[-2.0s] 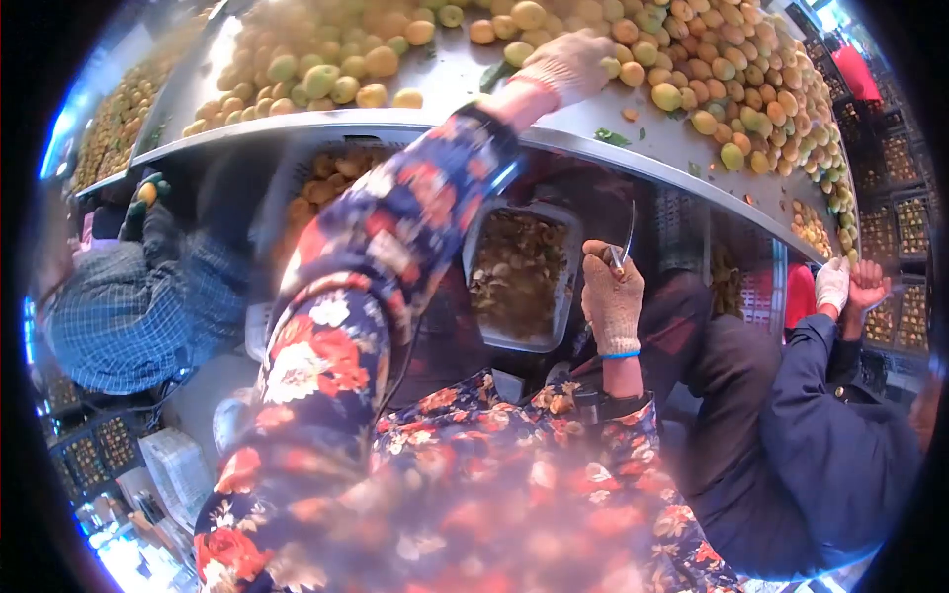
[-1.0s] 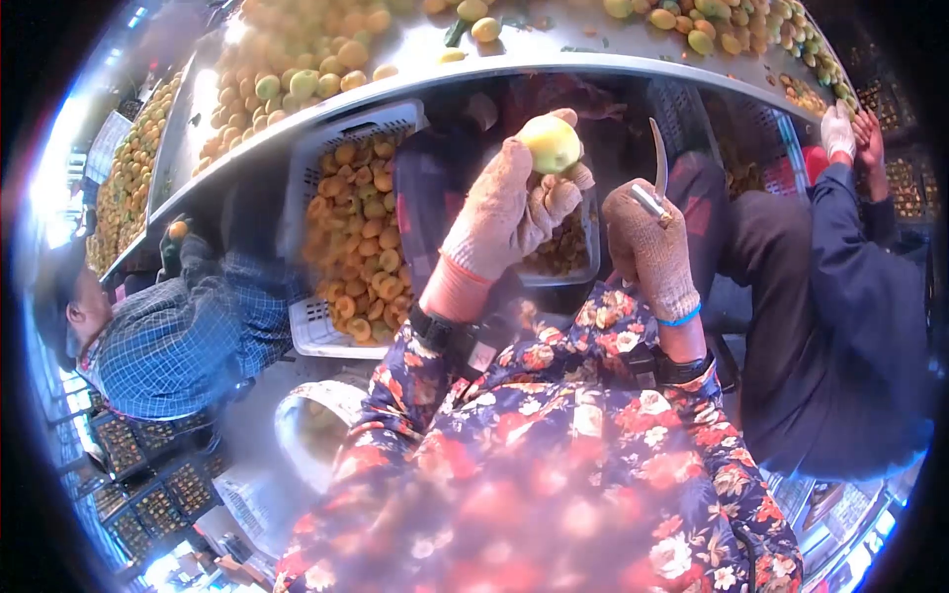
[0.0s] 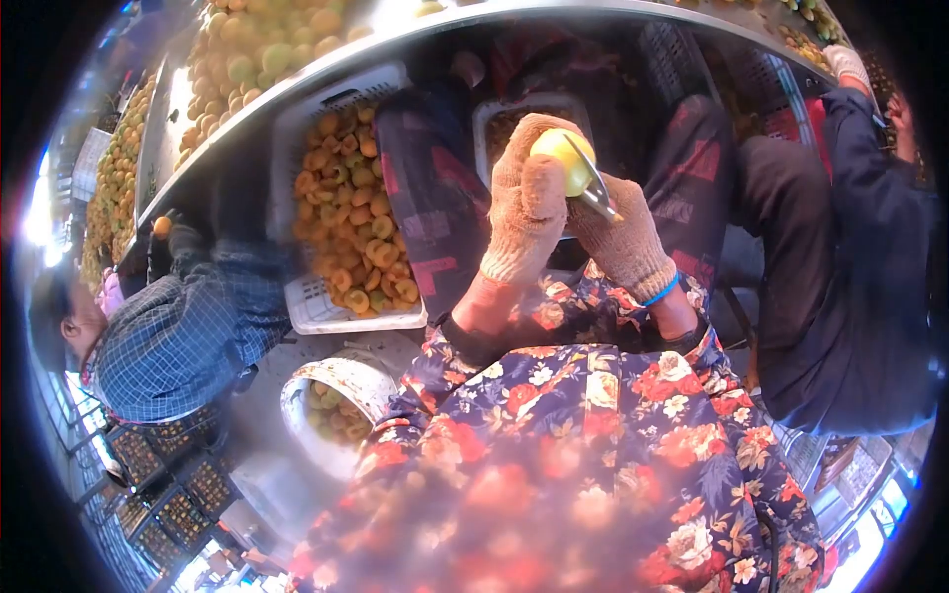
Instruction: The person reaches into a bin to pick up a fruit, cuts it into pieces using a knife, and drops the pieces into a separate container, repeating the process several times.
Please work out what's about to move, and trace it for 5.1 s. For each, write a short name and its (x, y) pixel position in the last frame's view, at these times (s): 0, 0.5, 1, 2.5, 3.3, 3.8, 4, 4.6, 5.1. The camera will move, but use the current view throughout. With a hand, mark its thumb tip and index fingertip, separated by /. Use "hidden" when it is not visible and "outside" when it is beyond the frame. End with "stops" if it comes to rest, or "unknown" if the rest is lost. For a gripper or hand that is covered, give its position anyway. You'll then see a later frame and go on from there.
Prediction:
curved pitting knife: (596, 190) (604, 183) (598, 169) (575, 141) (566, 136) (583, 130) (567, 120) (534, 214) (614, 134)
yellow-green apricot: (564, 160) (579, 163) (579, 175) (585, 164) (568, 157) hidden hidden hidden (558, 184)
left hand: (574, 157)/(587, 145) (617, 204)/(609, 138) (598, 210)/(590, 144) (600, 189)/(595, 148) (580, 169)/(569, 139) (539, 125)/(576, 132) (534, 136)/(558, 138) (543, 163)/(574, 165) (517, 147)/(556, 169)
right hand: (553, 209)/(560, 197) (549, 213)/(559, 197) (551, 243)/(547, 223) (558, 227)/(546, 207) (552, 224)/(537, 212) (548, 121)/(579, 124) (539, 118)/(580, 141) (529, 189)/(551, 187) (569, 134)/(567, 138)

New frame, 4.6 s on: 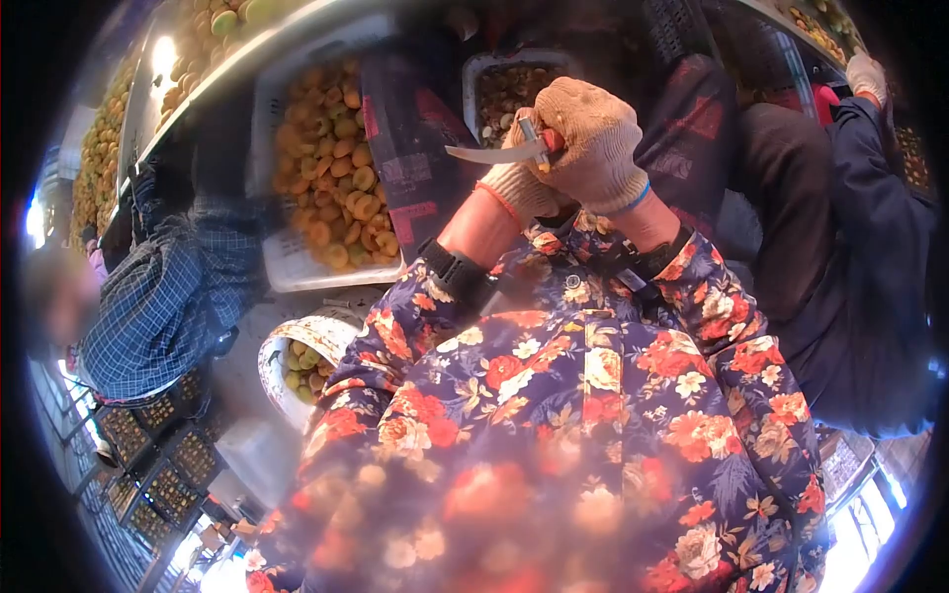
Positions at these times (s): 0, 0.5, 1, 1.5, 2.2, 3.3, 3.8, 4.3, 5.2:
curved pitting knife: (529, 148) (625, 63) (621, 57) (649, 56) (762, 79) (682, 74) (528, 116) (613, 54) (651, 69)
yellow-green apricot: hidden (558, 109) (574, 118) (586, 80) (582, 128) (557, 127) hidden hidden hidden
left hand: (541, 100)/(576, 105) (512, 75)/(556, 103) (546, 89)/(570, 108) (382, 83)/(366, 57) (568, 89)/(601, 105) (558, 126)/(548, 113) (479, 56)/(559, 118) outside outside
right hand: (524, 119)/(550, 118) (573, 58)/(571, 65) (576, 65)/(568, 78) (601, 42)/(575, 59) (711, 16)/(715, 88) (637, 36)/(651, 88) (528, 116)/(529, 84) (584, 66)/(588, 68) (603, 81)/(607, 91)

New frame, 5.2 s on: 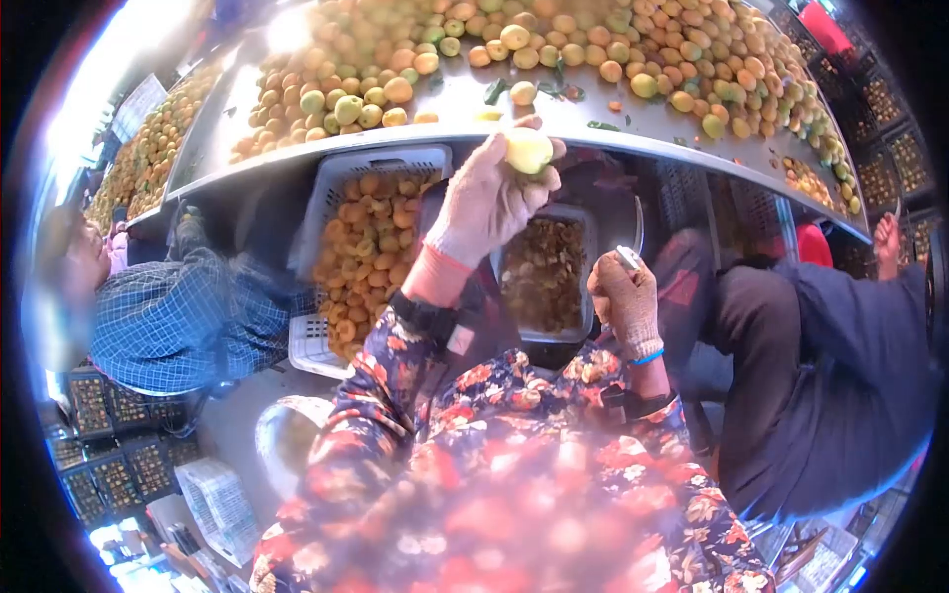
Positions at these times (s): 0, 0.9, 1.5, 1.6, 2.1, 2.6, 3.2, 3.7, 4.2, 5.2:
curved pitting knife: (635, 255) (601, 276) (606, 297) (599, 298) (607, 275) (599, 261) (597, 279) (616, 275) (615, 299) (594, 297)
yellow-green apricot: (528, 150) (576, 269) (587, 281) (590, 287) (596, 280) (594, 275) (589, 283) (600, 276) (571, 267) (582, 270)
left hand: (498, 132)/(536, 123) (543, 235)/(604, 268) (587, 261)/(611, 267) (595, 267)/(609, 270) (624, 302)/(619, 273) (606, 310)/(603, 261) (603, 307)/(601, 274) (624, 303)/(625, 265) (579, 279)/(588, 243) (586, 279)/(589, 245)
right hand: (598, 264)/(600, 271) (571, 297)/(580, 275) (559, 312)/(569, 298) (558, 321)/(564, 310) (563, 312)/(577, 301) (553, 314)/(557, 300) (548, 325)/(555, 301) (566, 304)/(577, 288) (562, 313)/(564, 296) (569, 299)/(581, 284)

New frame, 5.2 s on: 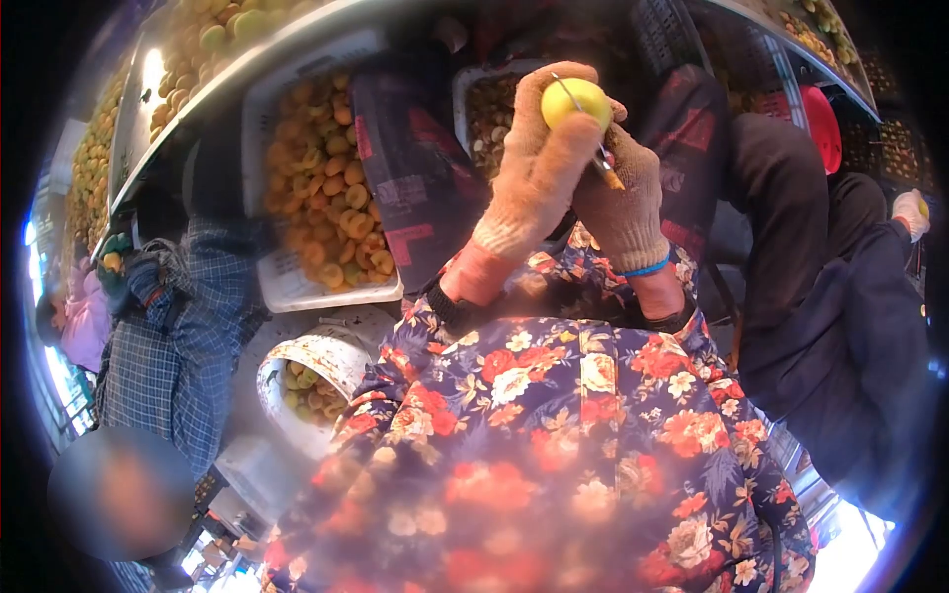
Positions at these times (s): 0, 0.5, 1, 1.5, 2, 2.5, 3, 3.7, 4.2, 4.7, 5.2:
curved pitting knife: (596, 145) (595, 138) (608, 163) (605, 158) (594, 160) (550, 101) (532, 155) (547, 149) (542, 190) (552, 212) (674, 116)
yellow-green apricot: (575, 105) (578, 112) (591, 120) (574, 118) (561, 121) hidden hidden hidden hidden hidden (566, 182)
left hand: (585, 114)/(579, 73) (592, 121)/(570, 69) (614, 135)/(599, 98) (607, 141)/(585, 89) (586, 149)/(565, 96) (558, 102)/(563, 104) (533, 146)/(562, 152) (547, 146)/(571, 155) (562, 172)/(581, 187) (579, 218)/(590, 219) (557, 140)/(592, 177)
right hand: (562, 151)/(574, 130) (557, 154)/(564, 138) (562, 165)/(569, 146) (557, 165)/(564, 146) (541, 180)/(545, 169) (542, 96)/(566, 100) (532, 143)/(555, 150) (537, 151)/(558, 156) (533, 180)/(554, 179) (550, 207)/(558, 200) (604, 118)/(604, 111)

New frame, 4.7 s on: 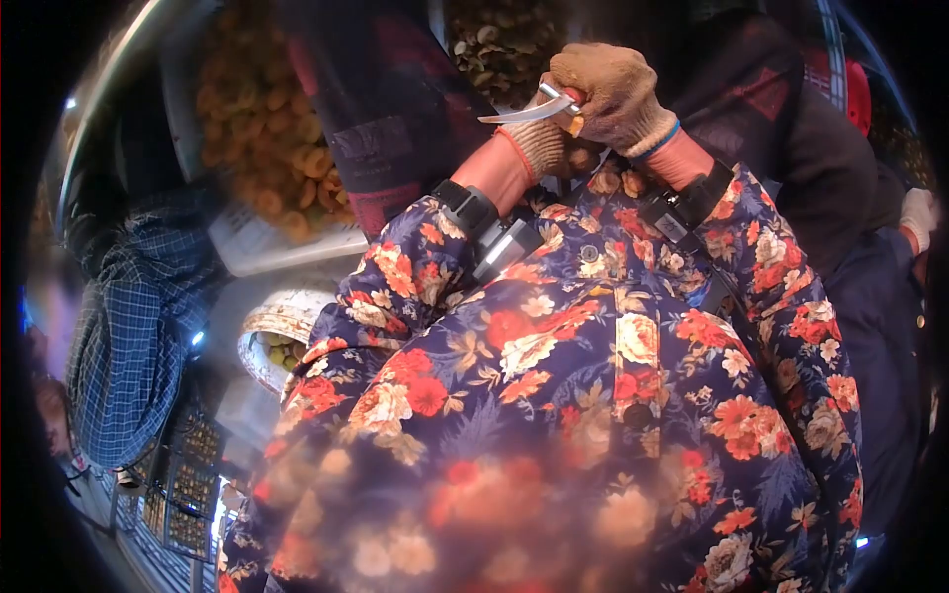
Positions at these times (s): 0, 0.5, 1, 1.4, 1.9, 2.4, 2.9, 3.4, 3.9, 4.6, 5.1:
curved pitting knife: (559, 104) (732, 4) hidden hidden outside outside (767, 15) outside outside outside outside
yellow-green apricot: hidden (581, 66) (516, 1) (564, 11) (572, 36) (566, 49) (577, 56) (514, 19) hidden hidden hidden
left hand: (593, 113)/(605, 113) (563, 15)/(615, 62) outside outside outside outside/(599, 4) (580, 5)/(592, 31) outside outside unknown
right hand: (556, 98)/(567, 89) outside unknown

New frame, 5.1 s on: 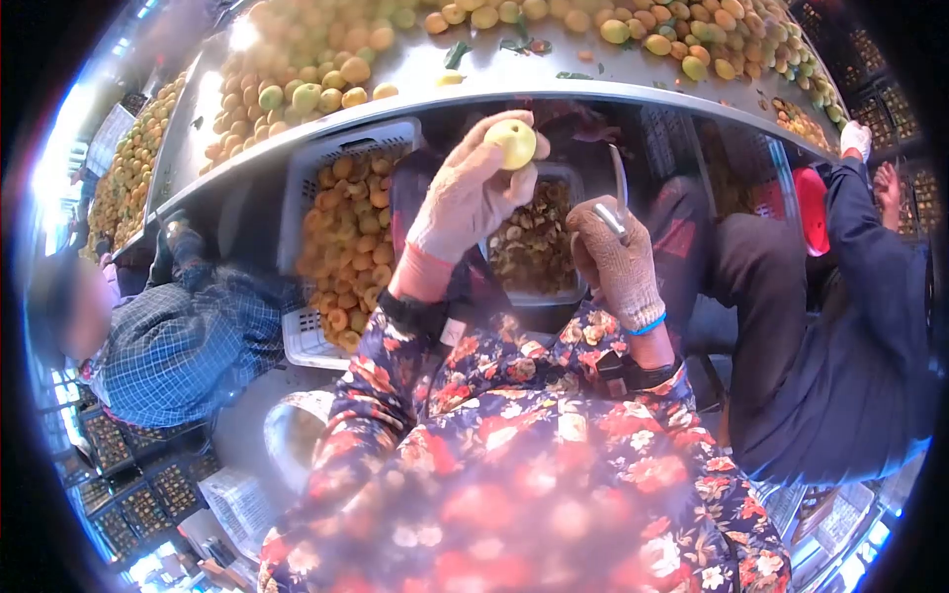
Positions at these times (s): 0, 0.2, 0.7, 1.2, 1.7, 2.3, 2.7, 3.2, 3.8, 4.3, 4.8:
curved pitting knife: (618, 216) (581, 235) (556, 253) (567, 243) (568, 244) (556, 231) (548, 222) (550, 239) (556, 231) (544, 240) (559, 253)
yellow apricot: (510, 144) (507, 184) (529, 233) (554, 244) (554, 253) (544, 246) (545, 240) (545, 246) (553, 246) (546, 248) (538, 250)
left hand: (493, 145)/(525, 118) (473, 168)/(528, 161) (534, 228)/(557, 215) (573, 282)/(579, 228) (582, 281)/(580, 244) (572, 266)/(570, 243) (569, 267)/(561, 233) (560, 267)/(550, 232) (578, 267)/(560, 232) (568, 268)/(543, 235) (532, 267)/(556, 254)
right hand: (578, 220)/(577, 223) (544, 247)/(549, 236) (518, 272)/(533, 251) (512, 291)/(529, 246) (529, 283)/(536, 266) (527, 281)/(528, 255) (523, 277)/(528, 264) (526, 284)/(525, 273) (537, 276)/(536, 263) (545, 284)/(549, 274) (533, 267)/(537, 245)

